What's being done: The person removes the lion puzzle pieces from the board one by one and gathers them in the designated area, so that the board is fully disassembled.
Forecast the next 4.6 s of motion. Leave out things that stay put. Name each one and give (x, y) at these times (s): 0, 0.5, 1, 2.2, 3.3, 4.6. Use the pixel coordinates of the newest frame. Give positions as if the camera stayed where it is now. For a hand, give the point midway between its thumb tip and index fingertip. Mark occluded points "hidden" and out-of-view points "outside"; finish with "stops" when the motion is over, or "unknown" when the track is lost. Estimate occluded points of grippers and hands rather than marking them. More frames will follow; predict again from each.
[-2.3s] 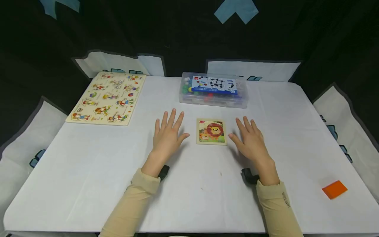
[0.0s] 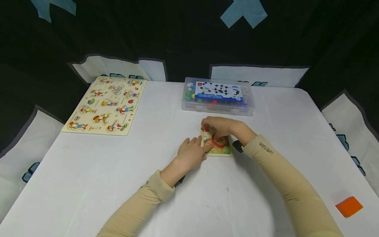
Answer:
cream puzzle piece with red logo: (207, 132) (208, 134) (209, 131) (246, 134) stops
right hand: (204, 135) (203, 134) (204, 131) (241, 134) (210, 136) (211, 134)

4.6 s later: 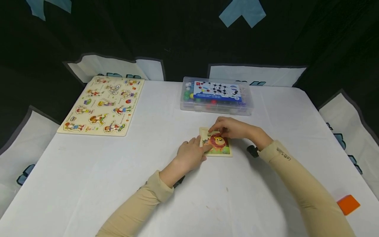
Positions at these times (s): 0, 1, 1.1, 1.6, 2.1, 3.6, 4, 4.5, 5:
puzzle piece with top of lion mane: (215, 133) (254, 128) (258, 130) (261, 135) hidden hidden hidden hidden (261, 135)
corner puzzle piece with mane and dark foliage: (224, 135) (224, 135) (224, 135) (224, 135) (224, 135) (224, 134) (224, 133) (248, 129) (272, 137)
right hand: (210, 134) (247, 129) (251, 132) (253, 135) (220, 133) (219, 132) (219, 133) (242, 132) (265, 140)

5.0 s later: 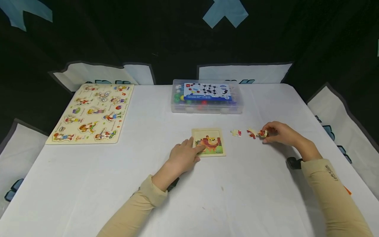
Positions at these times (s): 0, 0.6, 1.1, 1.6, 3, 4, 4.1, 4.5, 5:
edge puzzle piece with leaves and orange patch: (199, 142) (199, 142) (199, 142) (201, 141) (212, 135) (238, 142) (237, 143) hidden hidden
right hand: (256, 137) (254, 135) (209, 133) (198, 141) (210, 133) (235, 141) (233, 141) (212, 138) (204, 140)

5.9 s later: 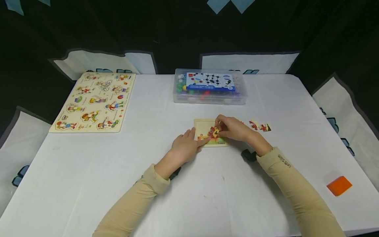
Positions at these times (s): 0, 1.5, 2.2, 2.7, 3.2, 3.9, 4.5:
center puzzle piece with lion face: (214, 132) (254, 138) hidden hidden hidden (258, 140) (258, 140)
edge puzzle piece with lion cheek and mane: (219, 133) (219, 133) (219, 133) (220, 131) (225, 130) (267, 137) (271, 140)
right hand: (211, 131) (239, 131) (218, 133) (215, 133) (223, 131) (263, 137) (260, 135)

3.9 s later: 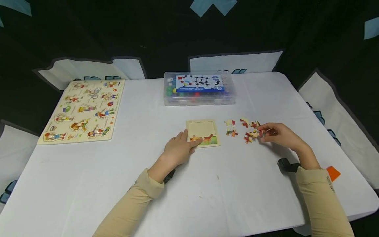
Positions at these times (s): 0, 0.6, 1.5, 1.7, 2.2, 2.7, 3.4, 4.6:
corner puzzle piece with lion cub: (194, 138) (194, 138) (194, 138) (194, 140) (195, 140) (197, 138) (230, 145) (232, 150)
right hand: (254, 134) (251, 132) (190, 141) (190, 141) (192, 137) (195, 137) (228, 143) (202, 140)

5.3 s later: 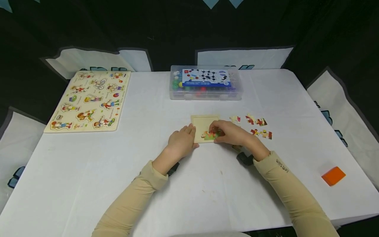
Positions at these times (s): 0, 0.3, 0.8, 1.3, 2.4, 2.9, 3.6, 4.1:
edge puzzle piece with lion body and grass: (208, 136) (209, 135) (213, 132) (240, 137) (255, 148) stops
corner puzzle piece with green grass: (218, 134) (218, 134) (218, 134) (218, 134) (218, 134) (218, 135) (215, 133) (231, 132)
right hand: (207, 137) (207, 136) (212, 131) (237, 132) (226, 131) (213, 134) (208, 133) (225, 131)

